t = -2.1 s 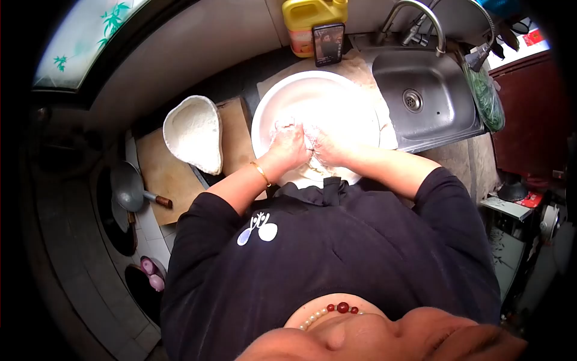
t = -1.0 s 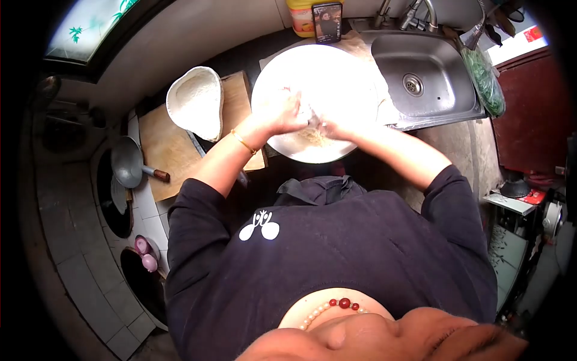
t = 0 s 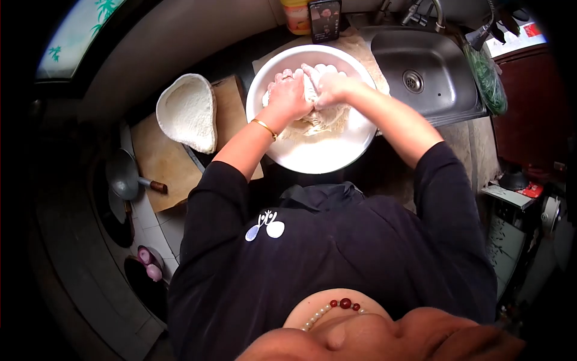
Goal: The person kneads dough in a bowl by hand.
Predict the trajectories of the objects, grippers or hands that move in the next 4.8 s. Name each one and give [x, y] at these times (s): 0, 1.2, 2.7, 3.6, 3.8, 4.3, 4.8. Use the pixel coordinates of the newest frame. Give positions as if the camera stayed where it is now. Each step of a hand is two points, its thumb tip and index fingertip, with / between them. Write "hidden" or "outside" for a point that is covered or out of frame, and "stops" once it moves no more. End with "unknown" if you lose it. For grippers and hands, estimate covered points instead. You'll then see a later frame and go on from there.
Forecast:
white dough lump: [308, 101] [307, 108] [320, 117] [313, 116] stops
left hand: [309, 101]/[300, 78] [310, 95]/[305, 81] [307, 103]/[308, 76] [300, 106]/[312, 111] [304, 119]/[303, 110] [301, 125]/[306, 116] [309, 127]/[307, 109]
right hand: [316, 104]/[306, 67] [291, 142]/[282, 128] [340, 123]/[342, 113] [304, 110]/[299, 104] [326, 102]/[319, 96] [304, 111]/[299, 107] [321, 96]/[315, 92]

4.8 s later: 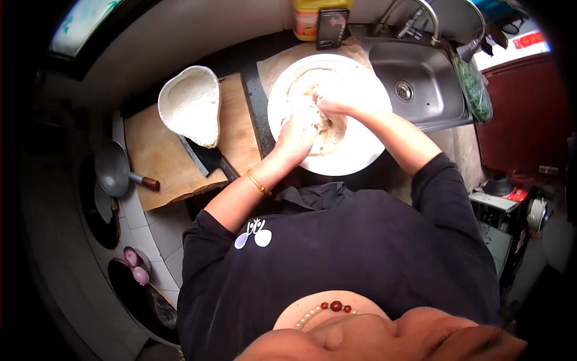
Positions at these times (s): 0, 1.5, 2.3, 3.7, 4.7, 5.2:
left hand: [318, 124]/[315, 107] [328, 117]/[328, 107] [327, 117]/[327, 106] [325, 117]/[325, 105] stops
right hand: [326, 97]/[320, 93] [340, 114]/[331, 102] [333, 105]/[327, 100] [334, 111]/[329, 108] [337, 128]/[336, 127] [339, 147]/[338, 145]

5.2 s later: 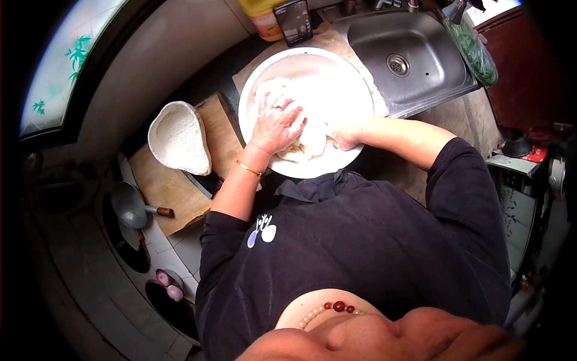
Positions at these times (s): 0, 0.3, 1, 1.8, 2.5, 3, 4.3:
white dough lump: [290, 120] [290, 122] [285, 123] [294, 117] [302, 112] [297, 115] [280, 123]
left hand: [303, 122]/[300, 110] [305, 119]/[303, 105] [284, 145]/[282, 130] [290, 126]/[288, 128] [326, 141]/[325, 129] [316, 145]/[316, 121] [278, 135]/[272, 119]
right hand: [332, 145]/[331, 143] [340, 144]/[336, 142] [273, 120]/[275, 116] [316, 90]/[308, 85] [331, 114]/[317, 91] [334, 129]/[317, 117] [285, 110]/[285, 85]

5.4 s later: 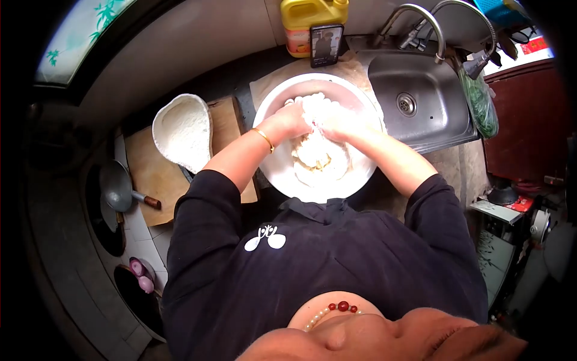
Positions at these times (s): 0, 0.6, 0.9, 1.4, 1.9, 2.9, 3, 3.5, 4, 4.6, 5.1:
white dough lump: [316, 140] [319, 140] [320, 146] [317, 159] [317, 141] [318, 160] [317, 157] [318, 144] [315, 132] [316, 125] [315, 133]
left hand: [308, 129]/[303, 112] [309, 122]/[302, 107] [309, 141]/[301, 113] [308, 160]/[308, 139] [310, 117]/[305, 108] [316, 169]/[308, 151] [315, 161]/[307, 144] [318, 126]/[306, 114] [310, 145]/[305, 121] [312, 133]/[304, 115] [311, 141]/[306, 121]
right hand: [311, 123]/[314, 112] [317, 122]/[318, 114] [314, 97]/[317, 101] [318, 157]/[315, 150] [318, 121]/[319, 107] [320, 161]/[318, 152] [320, 157]/[319, 149] [319, 127]/[317, 114] [319, 145]/[317, 120] [319, 132]/[319, 118] [321, 143]/[314, 113]

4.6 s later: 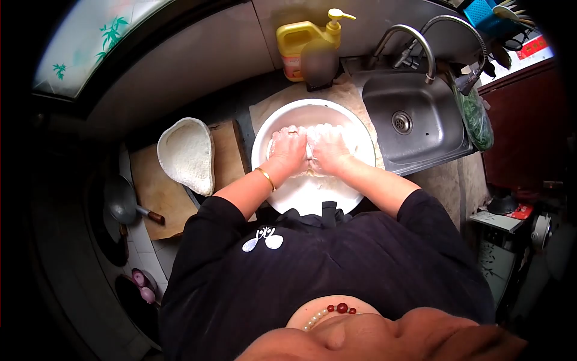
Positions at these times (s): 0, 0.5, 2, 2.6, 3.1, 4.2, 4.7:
white dough lump: [311, 149] [311, 156] [312, 165] [311, 161] [316, 170] [313, 164] [317, 183]
left hand: [308, 156]/[299, 139] [307, 163]/[302, 145] [319, 168]/[322, 173] [308, 164]/[290, 132] [304, 170]/[284, 132] [304, 148]/[294, 132] [304, 197]/[307, 158]
right hand: [314, 155]/[314, 141] [316, 166]/[309, 138] [293, 153]/[293, 126] [293, 142]/[294, 130] [312, 120]/[319, 109] [306, 144]/[303, 131] [320, 181]/[321, 163]

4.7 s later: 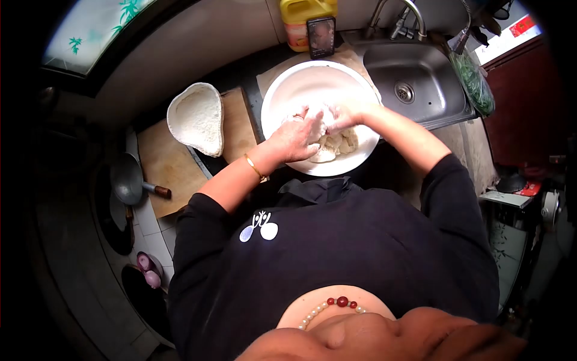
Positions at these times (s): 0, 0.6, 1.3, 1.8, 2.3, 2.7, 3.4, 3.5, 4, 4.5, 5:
white dough lump: [326, 135] [323, 135] [323, 108] [323, 140] [319, 108] [321, 113] [325, 113] [325, 115] [324, 114] [323, 115] [321, 110]
left hand: [314, 148]/[315, 109] [321, 128]/[313, 114] [320, 110]/[315, 86] [318, 140]/[312, 125] [320, 108]/[310, 92] [319, 114]/[310, 97] [318, 117]/[311, 100] [318, 118]/[312, 99] [321, 131]/[328, 103] [320, 137]/[327, 101] [321, 137]/[327, 99]
right hand: [329, 133]/[329, 118] [324, 129]/[323, 120] [326, 106]/[321, 88] [324, 124]/[318, 123] [321, 102]/[321, 92] [333, 101]/[329, 80] [390, 113]/[374, 111] [367, 115]/[359, 117] [350, 113]/[350, 102] [354, 115]/[342, 109] [354, 119]/[345, 113]

